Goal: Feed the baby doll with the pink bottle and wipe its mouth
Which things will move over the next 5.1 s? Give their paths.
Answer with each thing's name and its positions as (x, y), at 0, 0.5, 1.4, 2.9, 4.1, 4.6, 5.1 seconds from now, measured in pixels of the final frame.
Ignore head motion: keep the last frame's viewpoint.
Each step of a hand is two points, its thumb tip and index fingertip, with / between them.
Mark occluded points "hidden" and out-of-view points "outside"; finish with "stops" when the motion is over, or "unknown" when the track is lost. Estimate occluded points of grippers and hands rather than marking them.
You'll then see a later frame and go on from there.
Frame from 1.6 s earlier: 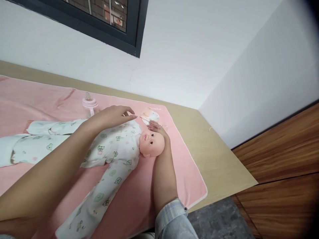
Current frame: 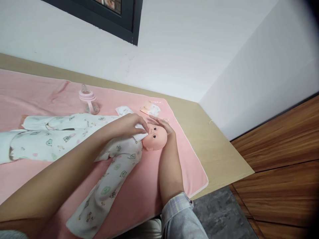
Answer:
white folded wipe: (141, 133) (141, 132) (142, 126) (145, 127) (142, 129) (142, 128) (143, 127)
left hand: (146, 132)/(148, 133) (143, 131)/(146, 132) (143, 125)/(145, 123) (147, 126)/(149, 123) (139, 129)/(145, 125) (142, 127)/(144, 122) (144, 126)/(146, 120)

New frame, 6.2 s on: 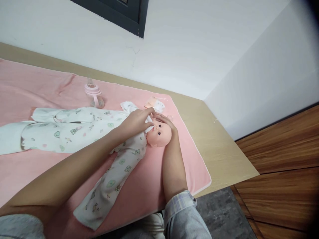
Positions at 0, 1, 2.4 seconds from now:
white folded wipe: (149, 123) (117, 108) (158, 105)
left hand: (151, 124)/(154, 119) (133, 105)/(135, 100) (84, 80)/(75, 79)
right hand: (157, 117)/(154, 113) (135, 113)/(129, 113) (161, 106)/(160, 102)

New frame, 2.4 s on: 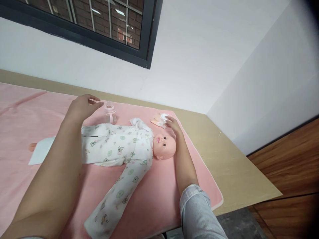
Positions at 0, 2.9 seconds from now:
pink baby bottle: (110, 113) (131, 109)
left hand: (106, 103)/(99, 103) (133, 113)/(129, 97)
right hand: (166, 120)/(165, 117) (174, 116)/(178, 113)

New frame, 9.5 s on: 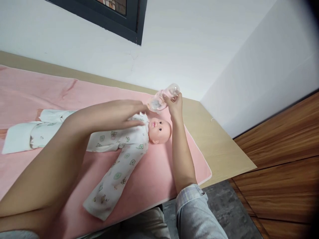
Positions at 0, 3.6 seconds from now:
pink baby bottle: (164, 98) (94, 96)
right hand: (163, 94)/(171, 90) (170, 114)/(173, 113)

